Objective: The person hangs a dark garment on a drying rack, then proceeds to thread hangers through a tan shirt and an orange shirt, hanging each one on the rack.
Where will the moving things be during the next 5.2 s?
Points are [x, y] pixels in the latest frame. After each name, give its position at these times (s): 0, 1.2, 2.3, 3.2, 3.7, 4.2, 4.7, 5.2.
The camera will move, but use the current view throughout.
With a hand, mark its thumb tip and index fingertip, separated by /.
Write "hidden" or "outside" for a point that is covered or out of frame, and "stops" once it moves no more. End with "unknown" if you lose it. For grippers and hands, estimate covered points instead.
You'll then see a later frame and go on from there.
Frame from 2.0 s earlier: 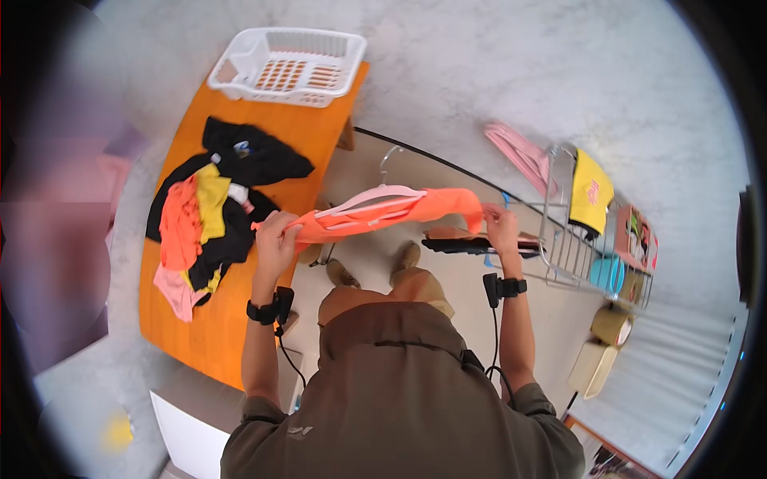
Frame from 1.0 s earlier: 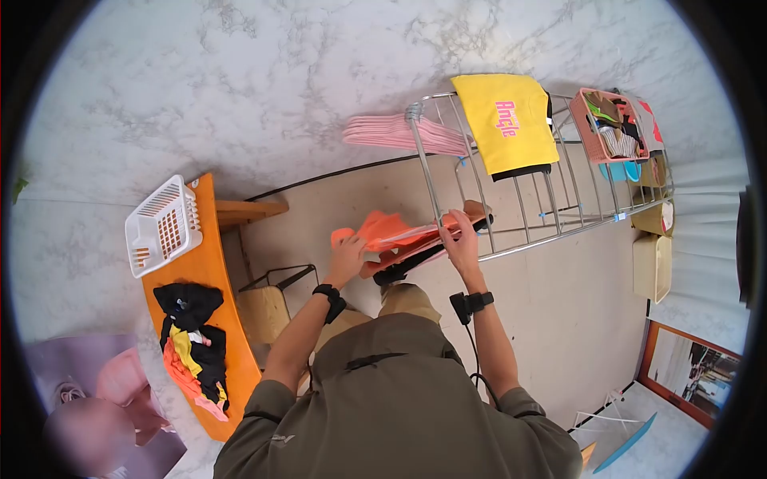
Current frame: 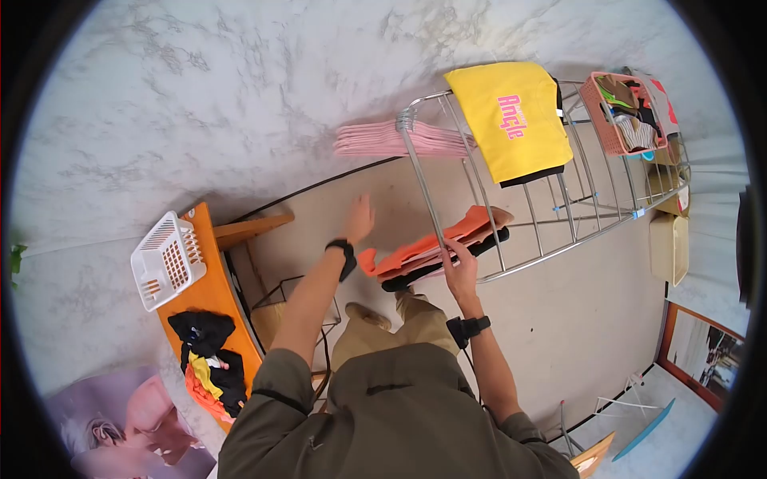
pink hanger: hidden [359, 238] [276, 409] [269, 391] [231, 376] [164, 393] [184, 401] [175, 409]
orange shirt: [203, 394] [203, 394] [203, 394] [201, 392] [169, 439] [204, 443] [221, 432] [228, 417]
left hand: [374, 211]/[369, 193] [338, 261]/[338, 258] [273, 418]/[273, 416] [212, 395]/[205, 395] [177, 452]/[169, 454] [192, 456]/[192, 459] [200, 448]/[203, 449] [219, 420]/[214, 417]
right hand: [444, 252]/[446, 242] [451, 259]/[452, 250] [273, 406]/[274, 401] [271, 391]/[274, 382] [244, 381]/[240, 368] [177, 404]/[172, 391] [199, 409]/[190, 397] [189, 416]/[186, 409]

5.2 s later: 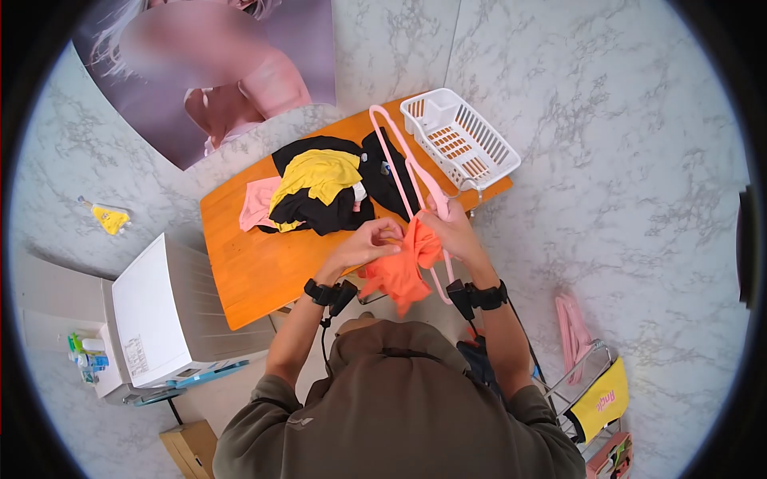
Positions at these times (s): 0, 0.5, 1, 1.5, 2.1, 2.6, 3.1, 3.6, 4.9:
pink hanger: [424, 189] [435, 192] [485, 190] [476, 207] [441, 241] [424, 269] [422, 270] [420, 270] [401, 232]
orange shirt: [405, 263] [422, 256] [410, 253] [404, 256] [381, 255] [352, 268] [366, 265] [352, 249] [357, 273]
left hand: [397, 249]/[400, 242] [405, 237]/[405, 228] [337, 238]/[341, 230] [347, 228]/[349, 221] [341, 216]/[337, 219] [353, 221]/[348, 225] [368, 234]/[366, 235] [402, 252]/[399, 252] [354, 249]/[354, 239]
right hand: [421, 212]/[428, 208] [424, 221]/[435, 212] [476, 221]/[485, 213] [474, 231]/[481, 229] [459, 258]/[470, 260] [440, 277]/[449, 282] [443, 277]/[452, 279] [425, 275]/[430, 272] [415, 263]/[414, 255]

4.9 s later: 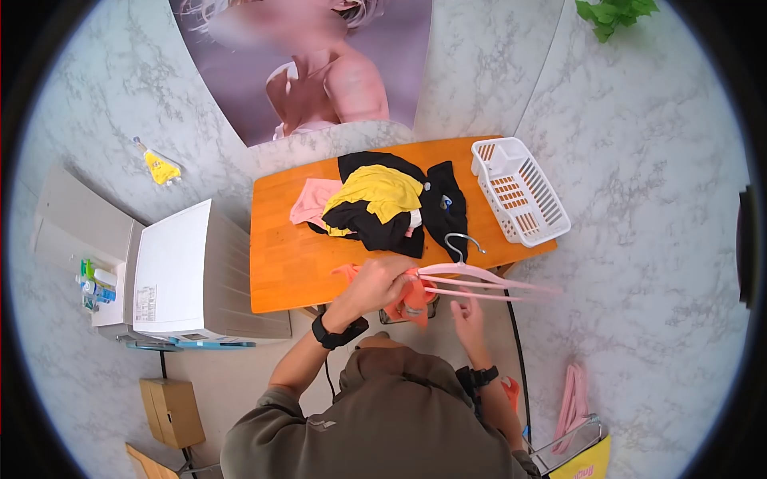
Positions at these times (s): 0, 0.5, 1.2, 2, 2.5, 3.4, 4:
pink hanger: [458, 274] [456, 266] [420, 252] [419, 269] [427, 275] [415, 278] [457, 273]
orange shirt: [405, 299] [405, 303] [421, 295] [412, 295] [412, 303] [415, 303] [408, 301]
left hand: [411, 278]/[413, 269] [411, 276]/[413, 269] [376, 264]/[380, 257] [375, 276]/[376, 269] [389, 282]/[391, 277] [376, 281]/[372, 274] [338, 273]/[338, 266]
right hand: [455, 303]/[456, 295] [428, 296]/[424, 286] [488, 287]/[491, 283] [481, 285]/[477, 261] [464, 283]/[459, 268] [448, 293]/[452, 284] [493, 297]/[495, 288]

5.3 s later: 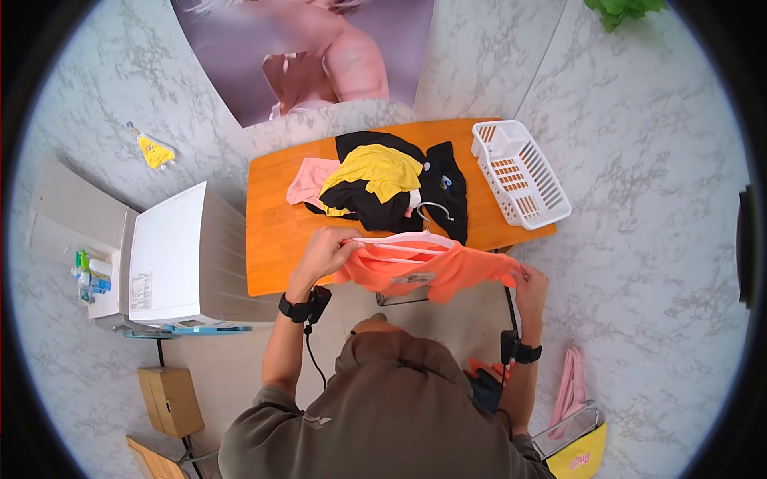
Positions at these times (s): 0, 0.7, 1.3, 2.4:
pink hanger: [413, 241] [416, 235] [429, 251] [462, 259]
orange shirt: [419, 271] [424, 270] [426, 278] [441, 272]
left hand: [360, 244]/[359, 241] [361, 241]/[358, 242] [373, 251]/[377, 247] [397, 241]/[402, 236]
right hand: [515, 272]/[516, 266] [517, 268]/[523, 251] [476, 268]/[476, 263] [497, 290]/[499, 285]

